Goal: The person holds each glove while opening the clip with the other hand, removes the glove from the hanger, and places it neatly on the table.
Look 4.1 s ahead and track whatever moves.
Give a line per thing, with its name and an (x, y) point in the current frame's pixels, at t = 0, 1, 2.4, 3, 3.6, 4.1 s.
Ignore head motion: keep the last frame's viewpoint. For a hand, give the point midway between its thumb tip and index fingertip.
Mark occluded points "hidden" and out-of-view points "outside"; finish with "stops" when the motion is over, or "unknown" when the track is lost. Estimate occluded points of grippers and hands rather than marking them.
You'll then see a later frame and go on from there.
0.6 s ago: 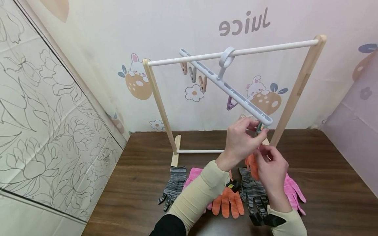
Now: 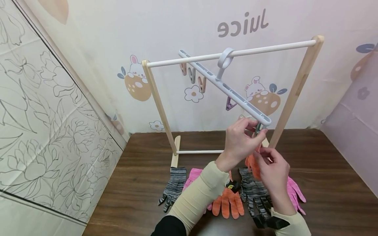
orange knit glove: (253, 163) (266, 158) (284, 162) (295, 163) (307, 167) (311, 173)
right hand: (264, 152) (281, 150) (299, 155) (310, 154) (325, 155) (326, 159)

